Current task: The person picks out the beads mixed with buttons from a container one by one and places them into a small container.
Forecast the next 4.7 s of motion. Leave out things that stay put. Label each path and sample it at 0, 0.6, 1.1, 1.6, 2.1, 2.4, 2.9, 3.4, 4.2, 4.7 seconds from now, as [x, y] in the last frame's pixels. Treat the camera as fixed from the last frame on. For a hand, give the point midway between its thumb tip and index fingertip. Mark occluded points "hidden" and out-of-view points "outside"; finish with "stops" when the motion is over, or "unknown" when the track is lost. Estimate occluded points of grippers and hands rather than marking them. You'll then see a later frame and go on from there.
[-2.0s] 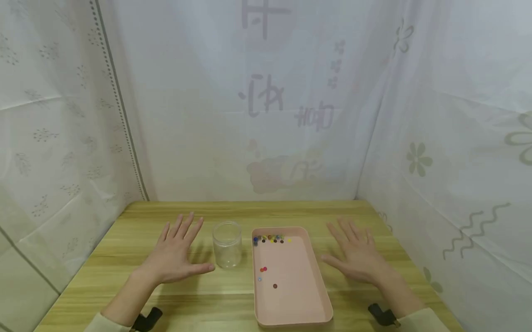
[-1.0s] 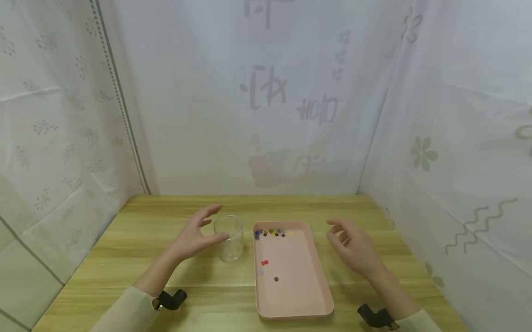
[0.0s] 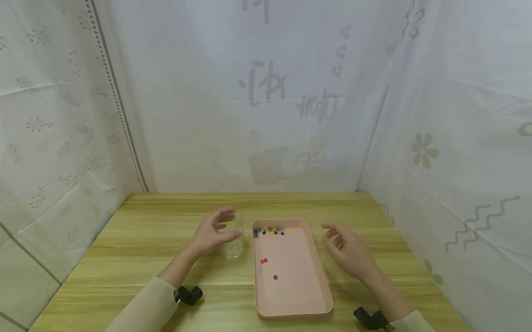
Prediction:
right hand: [332, 234] [319, 214] [293, 214] [276, 220] [267, 232] [266, 238] stops

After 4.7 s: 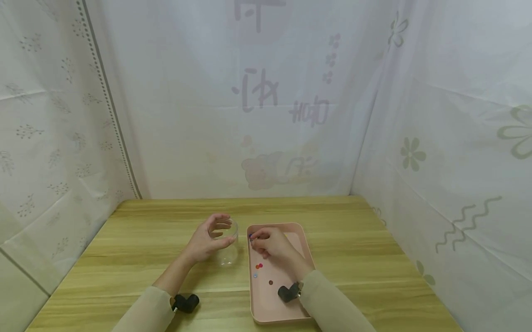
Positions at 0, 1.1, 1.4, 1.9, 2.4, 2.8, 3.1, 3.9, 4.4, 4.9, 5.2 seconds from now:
light blue bead: [251, 240] [254, 230] [259, 221] [259, 215] [251, 213] [245, 209] [237, 212] [228, 218] [224, 224] [225, 228] hidden
right hand: [260, 242] [263, 231] [267, 223] [266, 216] [259, 215] [252, 212] [244, 214] [237, 221] [233, 228] stops

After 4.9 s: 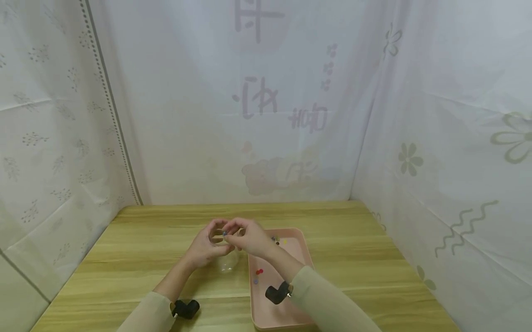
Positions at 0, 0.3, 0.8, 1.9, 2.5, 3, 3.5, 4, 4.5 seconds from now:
right hand: [232, 236] [234, 236] [248, 225] [279, 220] [272, 225] [263, 241] [261, 245] [261, 249] [259, 251]

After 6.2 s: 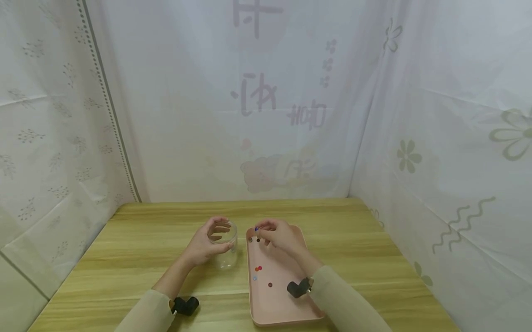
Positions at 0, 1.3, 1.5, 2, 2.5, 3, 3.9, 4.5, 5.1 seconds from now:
dark blue bead: [257, 229] [242, 224] [238, 223] [228, 223] [224, 224] [222, 227] hidden hidden hidden
right hand: [264, 231] [250, 226] [247, 225] [237, 226] [233, 227] [231, 231] [243, 226] [258, 229] [271, 229]

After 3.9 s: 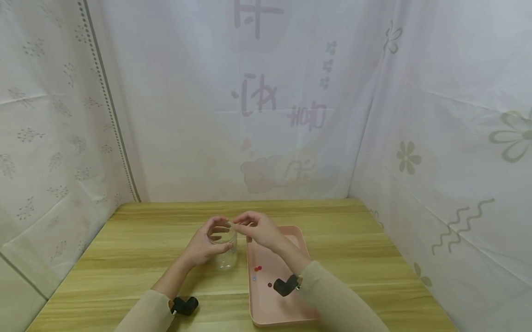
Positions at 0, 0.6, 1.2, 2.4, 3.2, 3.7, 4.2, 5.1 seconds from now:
right hand: [243, 226] [257, 230] [271, 230] [280, 240] [271, 241] [271, 243] [271, 244] [270, 235]

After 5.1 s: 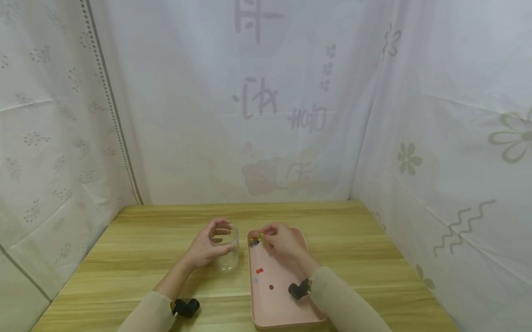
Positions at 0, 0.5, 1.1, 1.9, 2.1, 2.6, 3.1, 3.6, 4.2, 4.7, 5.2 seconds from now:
yellow bead: [263, 235] [261, 233] [263, 230] [258, 225] [256, 224] [252, 221] [247, 217] [238, 218] [229, 223] [228, 228] hidden
right hand: [271, 237] [270, 234] [271, 231] [267, 227] [264, 226] [260, 223] [254, 218] [245, 220] [237, 226] [236, 231] [242, 225]

